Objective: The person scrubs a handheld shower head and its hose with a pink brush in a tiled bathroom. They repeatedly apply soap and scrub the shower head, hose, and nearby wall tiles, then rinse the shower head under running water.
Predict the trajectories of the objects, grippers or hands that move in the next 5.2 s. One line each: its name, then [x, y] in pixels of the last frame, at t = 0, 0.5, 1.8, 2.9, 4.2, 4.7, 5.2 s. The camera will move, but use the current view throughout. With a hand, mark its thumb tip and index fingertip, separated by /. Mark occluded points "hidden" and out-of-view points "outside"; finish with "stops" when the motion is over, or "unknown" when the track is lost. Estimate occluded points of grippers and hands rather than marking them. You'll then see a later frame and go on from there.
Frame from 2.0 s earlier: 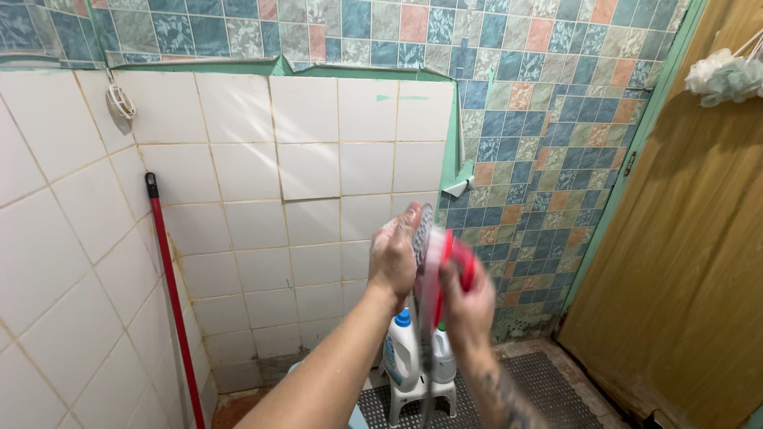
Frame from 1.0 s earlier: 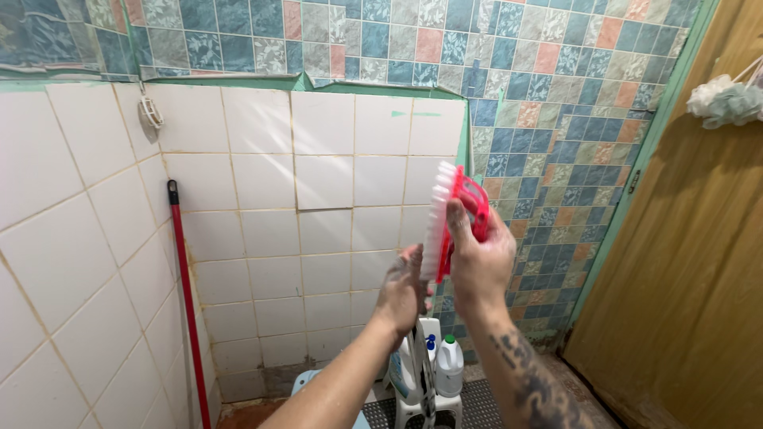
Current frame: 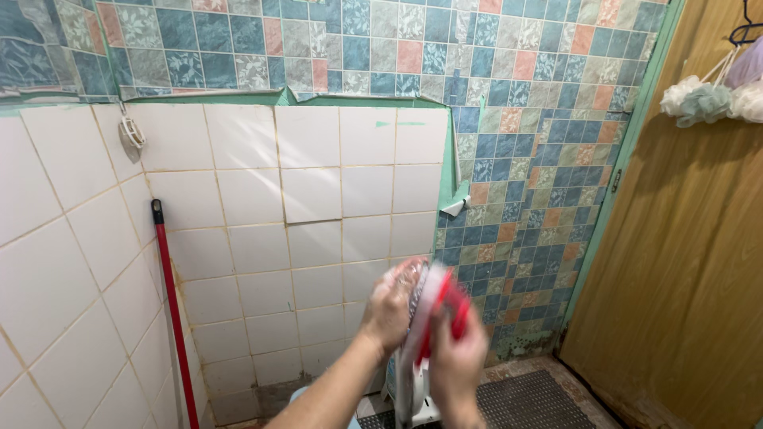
pink scrub brush with white bristles: [439, 310] [421, 362] [416, 357] [443, 272] [445, 256] [451, 250] [429, 331]
chrome handheld shower head with hose: [416, 294] [412, 284] [399, 283] [411, 300] [410, 305] [413, 300] [411, 291]
left hand: [411, 263]/[426, 258] [403, 255]/[418, 251] [387, 258]/[403, 254] [408, 266]/[430, 262] [399, 266]/[426, 280] [409, 271]/[430, 275] [405, 263]/[417, 268]
right hand: [438, 305]/[434, 297] [415, 354]/[427, 331] [408, 361]/[421, 337] [442, 273]/[441, 260] [444, 261]/[446, 251] [447, 253]/[448, 241] [430, 330]/[436, 313]

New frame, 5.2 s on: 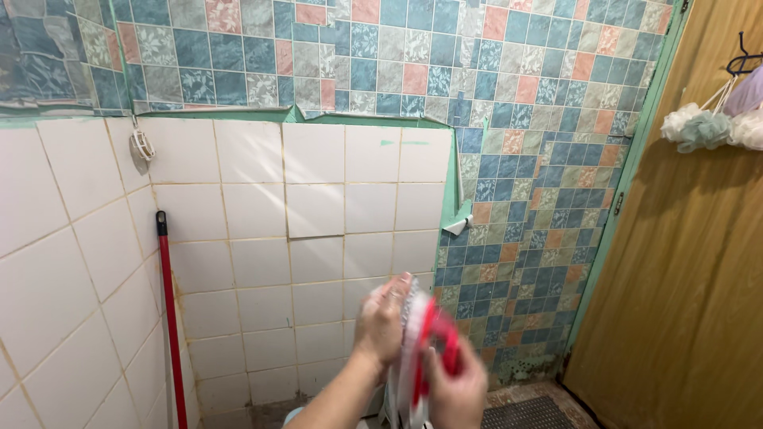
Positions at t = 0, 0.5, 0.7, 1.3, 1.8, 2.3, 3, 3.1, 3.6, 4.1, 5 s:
pink scrub brush with white bristles: [426, 346] [415, 354] [435, 282] [436, 320] [415, 359] [414, 323] [407, 381] [415, 420] [413, 420] [412, 379] [410, 375]
chrome handheld shower head with hose: [408, 305] [405, 297] [406, 310] [413, 298] [401, 300] [394, 292] [383, 296] [382, 294] [386, 301] [390, 306] [401, 299]
left hand: [402, 277]/[414, 283] [395, 275]/[398, 275] [402, 286]/[415, 286] [405, 268]/[420, 271] [388, 271]/[406, 289] [375, 264]/[400, 277] [370, 268]/[385, 270] [369, 267]/[386, 271] [376, 276]/[388, 272] [378, 280]/[391, 276] [413, 310]/[378, 280]
right hand: [427, 345]/[433, 328] [411, 347]/[421, 331] [435, 286]/[435, 274] [439, 321]/[439, 310] [409, 352]/[420, 333] [410, 331]/[416, 317] [397, 391]/[412, 367] [393, 401]/[407, 375] [399, 415]/[412, 389] [404, 394]/[421, 372] [379, 398]/[400, 358]

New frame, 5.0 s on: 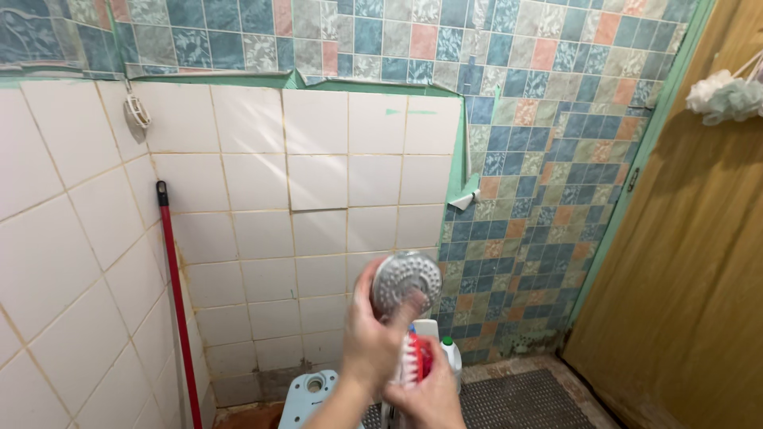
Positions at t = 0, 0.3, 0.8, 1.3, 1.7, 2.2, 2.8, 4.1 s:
pink scrub brush with white bristles: [415, 360] [407, 367] [444, 318] [442, 324] [422, 325] [431, 298] [433, 307] [439, 326]
chrome handheld shower head with hose: [407, 285] [375, 289] [399, 325] [407, 308] [398, 264] [400, 263] [404, 253] [420, 272]
left hand: [418, 298]/[382, 264] [410, 292]/[335, 276] [416, 337]/[386, 298] [416, 311]/[403, 280] [400, 254]/[405, 254] [385, 244]/[409, 248] [386, 236]/[418, 252] [405, 250]/[425, 259]
right hand: [382, 383]/[405, 342] [384, 362]/[405, 344] [468, 297]/[458, 300] [453, 304]/[446, 307] [434, 279]/[426, 304] [437, 273]/[425, 280] [441, 275]/[428, 274] [434, 306]/[432, 307]

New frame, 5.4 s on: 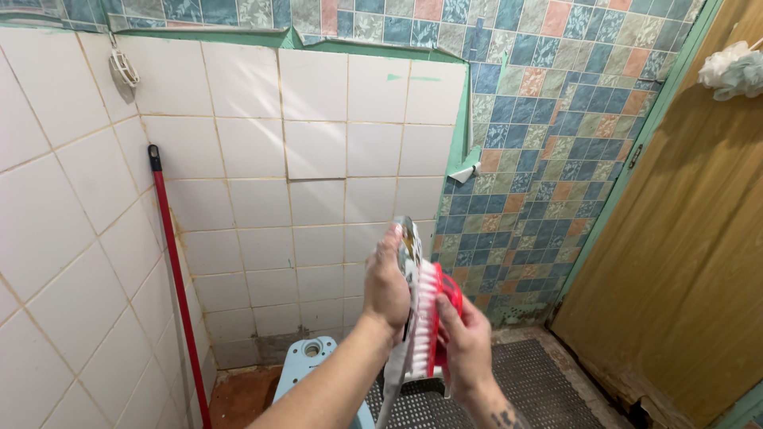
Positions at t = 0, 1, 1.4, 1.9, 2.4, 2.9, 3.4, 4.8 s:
pink scrub brush with white bristles: [433, 316] [433, 285] [456, 239] [455, 296] [432, 331] [431, 321] [438, 298] [442, 302]
chrome handheld shower head with hose: [409, 249] [402, 264] [418, 273] [422, 279] [406, 261] [404, 265] [409, 255] [410, 274]
left hand: [391, 232]/[420, 247] [401, 245]/[418, 251] [418, 251]/[427, 253] [417, 260]/[420, 255] [386, 243]/[405, 236] [383, 248]/[411, 250] [393, 239]/[416, 243] [392, 255]/[417, 251]
right hand: [442, 294]/[431, 285] [430, 283]/[438, 262] [455, 243]/[459, 225] [455, 292]/[457, 280] [430, 315]/[431, 304] [435, 300]/[427, 291] [441, 285]/[434, 273] [441, 288]/[435, 281]

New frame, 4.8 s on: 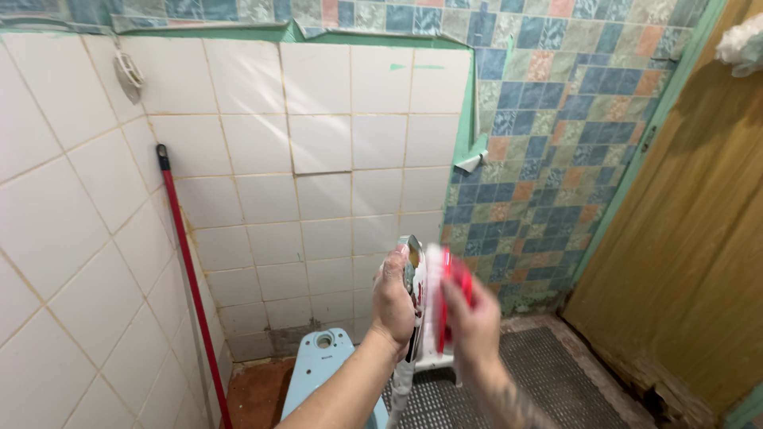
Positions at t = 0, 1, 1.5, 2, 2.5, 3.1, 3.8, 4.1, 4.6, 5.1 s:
pink scrub brush with white bristles: [445, 294] [426, 265] [436, 231] [437, 298] [424, 394] [421, 339] [432, 239] [419, 375] [461, 233] [425, 378]
chrome handheld shower head with hose: [412, 267] [400, 272] [414, 275] [404, 259] [393, 262] [395, 253] [392, 252] [397, 255] [414, 263] [406, 266]
left hand: [393, 249]/[419, 244] [389, 253]/[424, 249] [408, 251]/[431, 245] [391, 242]/[405, 235] [401, 241]/[390, 236] [382, 220]/[391, 227] [394, 229]/[398, 234] [384, 224]/[390, 233] [424, 241]/[423, 246] [392, 236]/[399, 243]
right hand: [444, 281]/[437, 273] [423, 268]/[434, 244] [437, 225]/[442, 209] [436, 297]/[443, 280] [405, 396]/[437, 364] [414, 352]/[430, 324] [424, 244]/[446, 209] [407, 374]/[432, 339] [457, 245]/[489, 206] [410, 377]/[436, 344]

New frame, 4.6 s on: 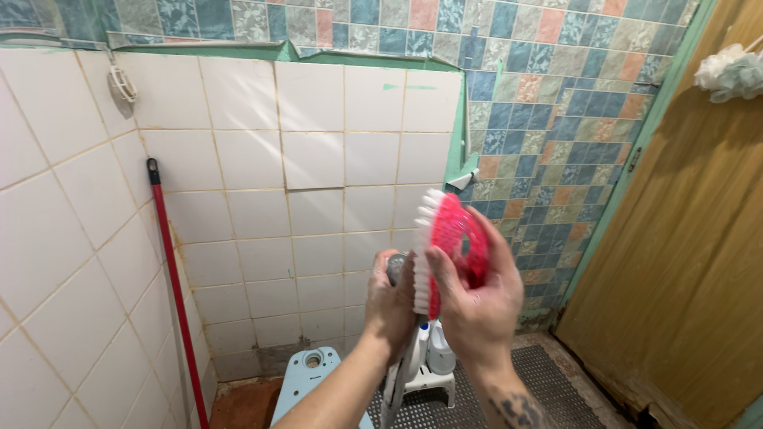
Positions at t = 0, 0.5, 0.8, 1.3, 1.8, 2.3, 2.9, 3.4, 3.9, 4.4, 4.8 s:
pink scrub brush with white bristles: [445, 247] [413, 394] [432, 285] [429, 277] [439, 267] [415, 289] [430, 297] [440, 277] [419, 296] [407, 334] [420, 341]
chrome handheld shower head with hose: [402, 276] [393, 280] [391, 274] [425, 324] [423, 317] [416, 336] [421, 346] [426, 328] [419, 341] [418, 375] [416, 406]
left hand: [411, 254]/[411, 259] [380, 250]/[387, 257] [393, 252]/[402, 254] [445, 354]/[451, 273] [432, 351]/[444, 305] [426, 352]/[427, 275] [436, 369]/[449, 323] [435, 368]/[443, 311] [440, 362]/[449, 327] [434, 374]/[449, 326] [430, 372]/[438, 342]
right hand: [441, 258]/[472, 220] [398, 393]/[425, 359] [425, 286]/[439, 254] [428, 298]/[431, 251] [408, 283]/[431, 261] [414, 318]/[433, 285] [409, 294]/[426, 284] [418, 270]/[434, 265] [404, 282]/[417, 282] [400, 324]/[409, 314] [416, 345]/[413, 319]

